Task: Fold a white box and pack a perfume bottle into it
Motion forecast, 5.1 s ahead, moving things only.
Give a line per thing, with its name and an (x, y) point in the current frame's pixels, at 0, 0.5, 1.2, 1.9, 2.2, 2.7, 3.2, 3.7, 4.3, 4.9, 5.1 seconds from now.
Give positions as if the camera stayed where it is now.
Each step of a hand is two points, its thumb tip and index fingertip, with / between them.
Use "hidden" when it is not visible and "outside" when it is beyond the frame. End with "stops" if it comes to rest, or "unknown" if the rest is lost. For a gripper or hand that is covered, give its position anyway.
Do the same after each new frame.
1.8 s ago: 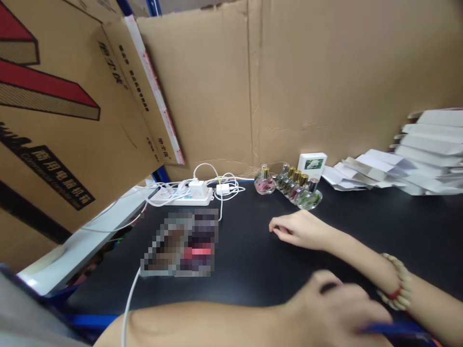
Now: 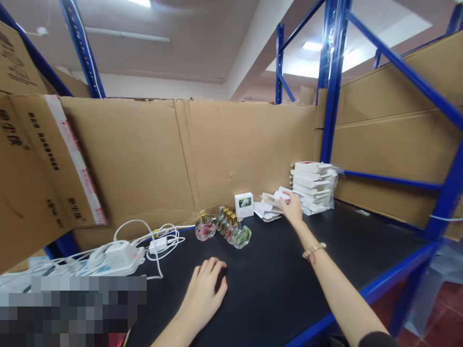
white box with pink flower picture: (310, 166) (307, 167) (280, 160) (195, 219) (196, 219) (202, 220) (198, 218) (198, 220) (197, 221) (200, 224) (200, 223)
left hand: (202, 278)/(213, 271) (204, 274)/(216, 261) (208, 261)/(214, 247) (181, 241)/(167, 225) (178, 236)/(159, 222) (174, 232)/(183, 220) (175, 235)/(184, 219) (182, 240)/(182, 225) (195, 251)/(184, 233) (184, 244)/(185, 229) (183, 242)/(185, 232)
right hand: (270, 199)/(270, 194) (298, 178)/(302, 168) (267, 167)/(263, 168) (197, 263)/(190, 264) (204, 241)/(203, 229) (201, 243)/(200, 226) (200, 245)/(200, 225) (204, 238)/(206, 215) (205, 233)/(206, 217) (208, 227)/(207, 217) (201, 241)/(205, 219)

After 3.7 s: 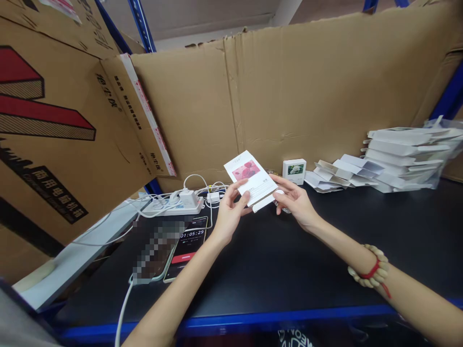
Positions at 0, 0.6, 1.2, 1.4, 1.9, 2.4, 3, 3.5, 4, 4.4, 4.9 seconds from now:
white box with pink flower picture: (251, 180) (251, 180) (256, 183) (255, 182) (247, 207) (244, 201) (249, 195) stops
plain white cardboard insert: (333, 172) (333, 172) (333, 172) (333, 172) (333, 172) (334, 170) (336, 163) (260, 199) (271, 211) (276, 208) (270, 203)
left hand: (242, 193)/(235, 183) (255, 205)/(238, 190) (244, 197)/(238, 186) (240, 196)/(238, 189) (236, 199)/(232, 192) (225, 209)/(216, 187) (250, 218)/(254, 216) (257, 212)/(231, 180) (248, 205)/(248, 194) (246, 208)/(253, 209) (252, 213)/(257, 220)
right hand: (260, 196)/(257, 177) (261, 192)/(257, 179) (265, 186)/(257, 179) (255, 199)/(254, 182) (261, 197)/(254, 196) (321, 182)/(327, 164) (326, 170)/(329, 162) (254, 222)/(254, 221) (254, 210)/(257, 188) (252, 211)/(261, 179) (251, 219)/(259, 183)

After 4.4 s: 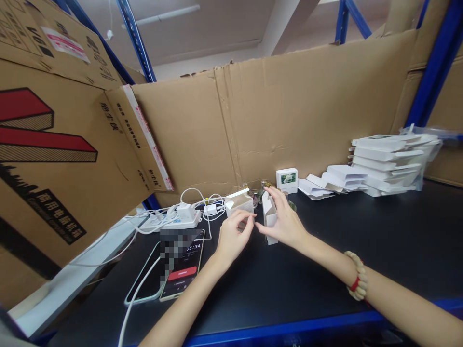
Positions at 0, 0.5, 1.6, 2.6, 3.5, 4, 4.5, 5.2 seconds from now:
plain white cardboard insert: (271, 217) (265, 212) (260, 218) (270, 209) (255, 220) (256, 219) (256, 218) (275, 203)
left hand: (239, 219)/(247, 220) (245, 223)/(252, 230) (240, 224)/(245, 217) (230, 214)/(216, 199) (248, 225)/(244, 206) (242, 224)/(235, 211) (237, 222)/(236, 210) (227, 209)/(211, 198)
right hand: (247, 222)/(253, 189) (246, 229)/(253, 193) (241, 241)/(239, 200) (253, 217)/(259, 187) (247, 233)/(244, 207) (245, 236)/(242, 204) (244, 239)/(242, 203) (260, 198)/(265, 187)

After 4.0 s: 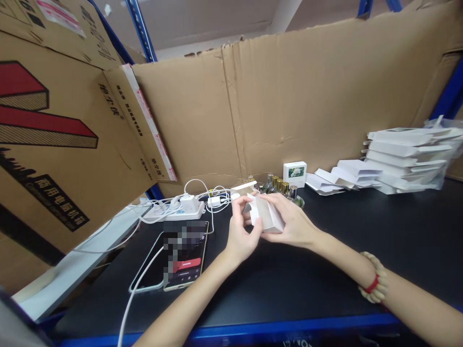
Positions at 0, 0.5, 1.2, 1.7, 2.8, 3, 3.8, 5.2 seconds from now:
white box with pink flower picture: (244, 193) (244, 193) (246, 204) (256, 204) (268, 215) (272, 215) (264, 212) hidden
plain white cardboard insert: (266, 214) (266, 213) (284, 198) (284, 203) (293, 193) (292, 194) hidden hidden
left hand: (250, 218)/(242, 204) (244, 216)/(243, 204) (232, 202)/(216, 190) (245, 217)/(246, 203) (254, 227)/(256, 215) (258, 228)/(260, 217) (243, 211)/(244, 197) unknown
right hand: (251, 230)/(248, 197) (249, 233)/(249, 196) (268, 192)/(273, 181) (284, 182)/(264, 184) (276, 186)/(283, 180) (266, 192)/(284, 180) (255, 209)/(252, 194) (268, 208)/(268, 185)

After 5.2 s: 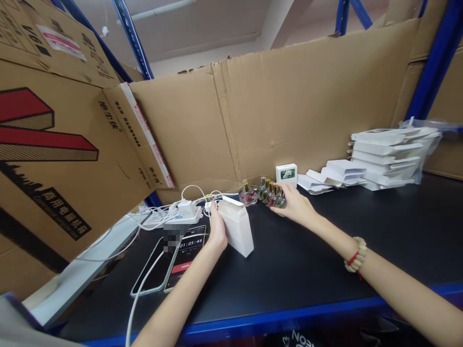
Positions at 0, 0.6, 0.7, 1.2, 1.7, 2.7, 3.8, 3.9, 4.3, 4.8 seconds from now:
white box with pink flower picture: hidden (240, 234) (240, 234) (241, 234) (244, 227) (269, 234) (235, 204) (235, 204) (238, 205) (239, 206)
pink perfume bottle with gold cap: (276, 200) (276, 200) (276, 200) (276, 200) (273, 203) (268, 200) (268, 210) stops
right hand: (262, 209)/(261, 187) (261, 207)/(264, 183) (261, 205)/(263, 183) (263, 198)/(261, 188) (264, 196)/(262, 187) (257, 202)/(252, 194) (269, 215)/(270, 182) (270, 214)/(272, 184) (267, 208)/(269, 188) (267, 206)/(266, 190)

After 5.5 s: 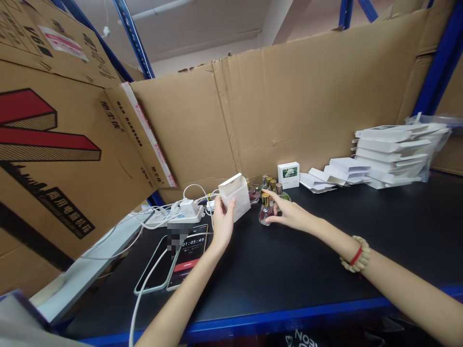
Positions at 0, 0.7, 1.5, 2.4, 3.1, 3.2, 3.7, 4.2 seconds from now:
white box with pink flower picture: (236, 198) (247, 204) (254, 211) (260, 210) stops
pink perfume bottle with gold cap: (265, 212) (266, 208) (263, 207) (259, 203) stops
left hand: (219, 202)/(218, 194) (233, 206)/(226, 200) (244, 216)/(242, 199) (239, 212)/(242, 202) (235, 209)/(234, 200) (235, 209)/(236, 199) (234, 206)/(237, 200) (235, 204)/(235, 197)
right hand: (254, 220)/(251, 191) (252, 213)/(250, 199) (254, 209)/(251, 197) (261, 196)/(256, 188) (261, 199)/(253, 198) (259, 201)/(252, 198) (261, 200)/(255, 198) (261, 196)/(253, 193)

